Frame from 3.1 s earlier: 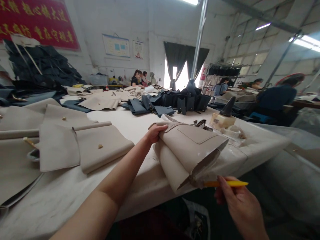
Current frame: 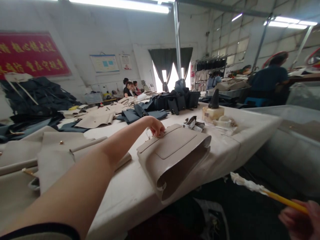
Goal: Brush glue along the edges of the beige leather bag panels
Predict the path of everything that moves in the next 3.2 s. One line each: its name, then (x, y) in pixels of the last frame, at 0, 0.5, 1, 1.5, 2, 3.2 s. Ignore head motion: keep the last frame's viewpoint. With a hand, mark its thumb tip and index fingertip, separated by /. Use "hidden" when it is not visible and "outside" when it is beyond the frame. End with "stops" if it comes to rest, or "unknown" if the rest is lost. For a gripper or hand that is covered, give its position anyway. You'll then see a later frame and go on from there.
beige leather bag body with handle: (174, 157) (185, 132) (192, 135) (191, 145) (191, 144) (192, 146)
yellow-handled glue brush: hidden hidden (284, 184) (225, 148) (225, 154) (228, 165)
left hand: (157, 138)/(162, 135) (167, 116)/(167, 110) (173, 128)/(166, 124) (171, 139)/(164, 136) stops

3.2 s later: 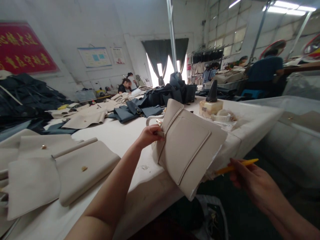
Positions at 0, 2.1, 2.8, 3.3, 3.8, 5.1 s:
yellow-handled glue brush: (230, 169) (233, 203) (213, 220) (229, 215) hidden (258, 151)
right hand: (230, 158)/(232, 168) (225, 207)/(224, 198) (218, 231)/(208, 224) (226, 217)/(222, 207) unknown

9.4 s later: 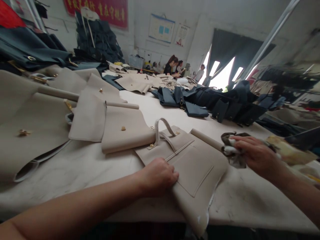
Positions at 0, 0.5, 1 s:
crumpled gray and white rag: (235, 149) (239, 162) (207, 186)
left hand: (167, 183)/(170, 181) (172, 187)/(179, 182) unknown
right hand: (239, 152)/(227, 149) (246, 165)/(234, 163) (218, 199)/(211, 207)

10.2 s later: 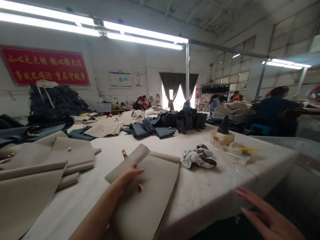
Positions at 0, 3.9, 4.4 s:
yellow-handled glue brush: (242, 149) (266, 158) hidden
beige leather bag body with gold clasp: (146, 190) (191, 176) (193, 183)
left hand: (145, 171)/(140, 171) (183, 138)/(182, 138) (184, 142)/(186, 141)
right hand: (234, 195)/(227, 181) (277, 159)/(278, 160) unknown

